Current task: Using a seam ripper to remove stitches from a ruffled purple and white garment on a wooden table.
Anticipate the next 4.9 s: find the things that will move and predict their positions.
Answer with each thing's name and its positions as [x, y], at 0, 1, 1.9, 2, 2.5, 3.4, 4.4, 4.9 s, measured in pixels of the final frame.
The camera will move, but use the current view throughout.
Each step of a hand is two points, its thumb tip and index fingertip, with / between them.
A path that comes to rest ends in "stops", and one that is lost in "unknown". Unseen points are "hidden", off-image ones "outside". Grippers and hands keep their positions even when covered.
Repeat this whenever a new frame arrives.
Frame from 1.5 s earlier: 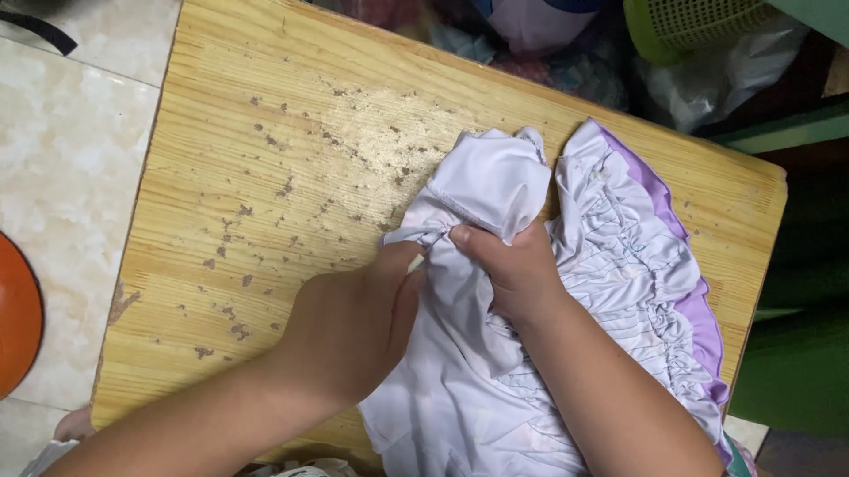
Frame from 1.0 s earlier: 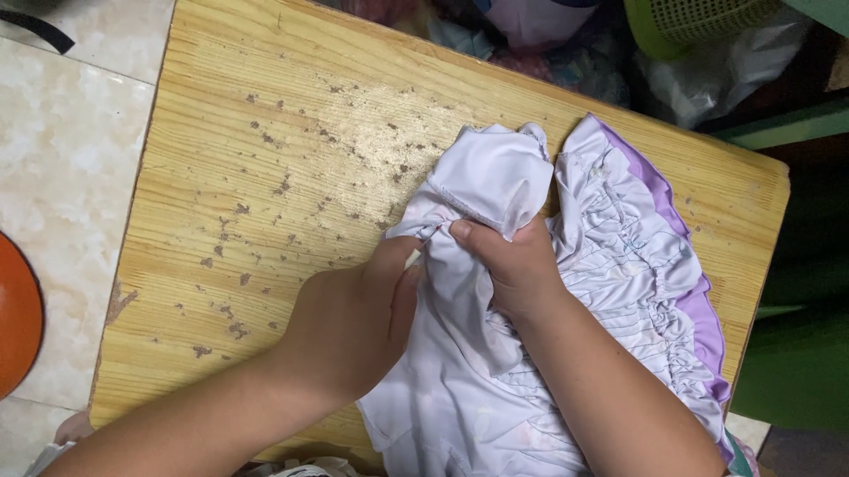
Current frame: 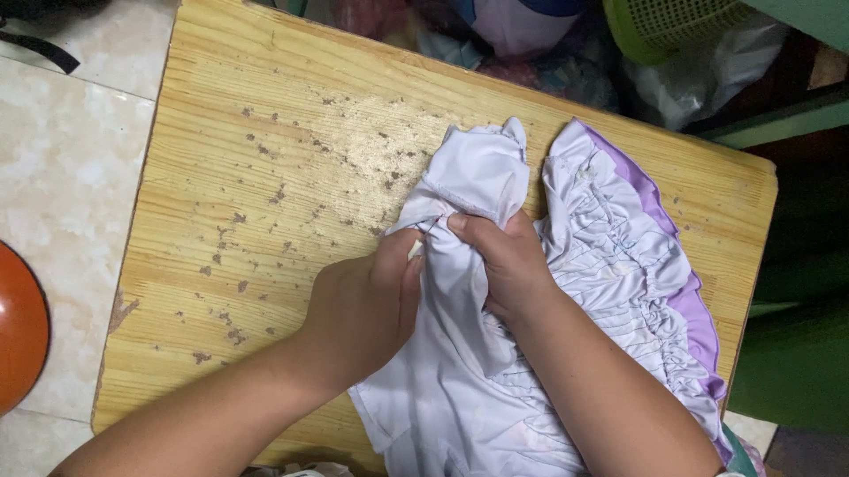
ruffled purple and white garment: [505, 344] [505, 344] [505, 345] [505, 346] [506, 349] [506, 346] [524, 334] [523, 333]
white-handled seam ripper: [417, 248] [418, 248] [418, 240] [415, 240] [414, 239] [301, 201] [370, 230] [368, 226]
left hand: [417, 266]/[416, 241] [420, 256]/[414, 245] [418, 249]/[416, 234] [417, 250]/[416, 238] [419, 241]/[427, 229] [330, 199]/[343, 202] [386, 225]/[388, 209] [389, 239]/[399, 250]
right hand: [451, 222]/[448, 192] [452, 214]/[455, 192] [444, 221]/[451, 192] [441, 227]/[447, 191] [431, 236]/[435, 205] [455, 214]/[455, 193] [458, 221]/[467, 174] [469, 223]/[475, 171]

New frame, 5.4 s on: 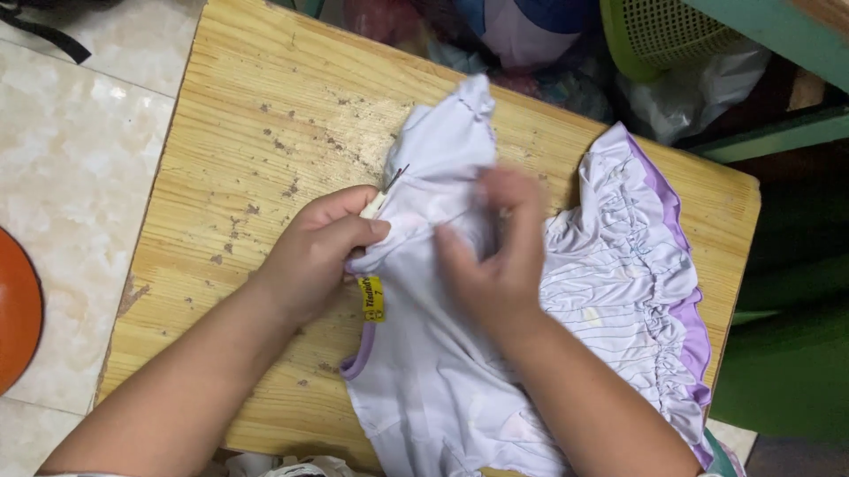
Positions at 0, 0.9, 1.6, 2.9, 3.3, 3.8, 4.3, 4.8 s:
ruffled purple and white garment: [504, 364] [515, 343] [509, 344] [498, 355] stops
white-handled seam ripper: [379, 199] [378, 218] [443, 255] [448, 239] [412, 246] [345, 230] [412, 247] [424, 250]
left hand: [387, 223]/[386, 237] [394, 221]/[391, 255] [410, 286]/[434, 254] [423, 272]/[440, 239] [426, 257]/[427, 225] [373, 225]/[383, 239] [416, 247]/[434, 244] [418, 248]/[433, 243]
right hand: [438, 222]/[479, 199] [455, 236]/[441, 218] [482, 215]/[476, 233] [454, 219]/[439, 228] [452, 223]/[437, 226] [454, 214]/[449, 247] stops

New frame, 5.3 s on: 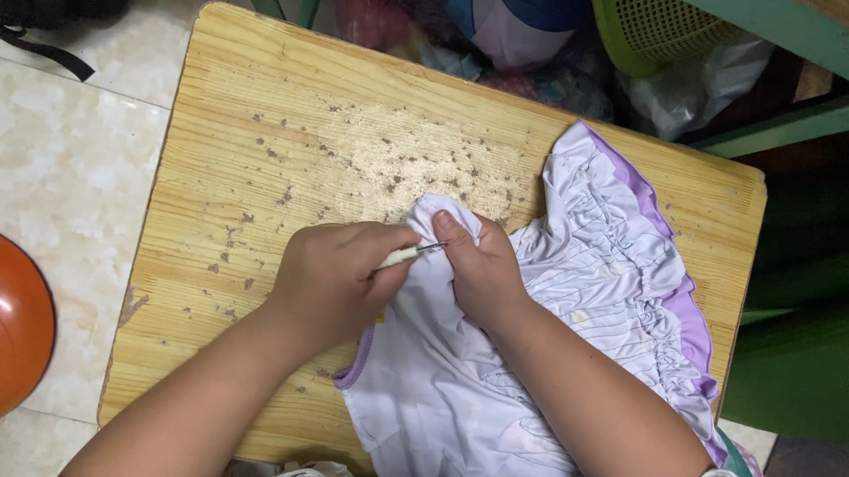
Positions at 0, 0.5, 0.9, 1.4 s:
white-handled seam ripper: [406, 253] [392, 231] [413, 261] [381, 236]
left hand: [402, 251]/[415, 242] [383, 237]/[390, 226] [409, 265]/[403, 247] [381, 239]/[384, 226]
right hand: [446, 217]/[439, 248] [429, 264]/[431, 255] stops

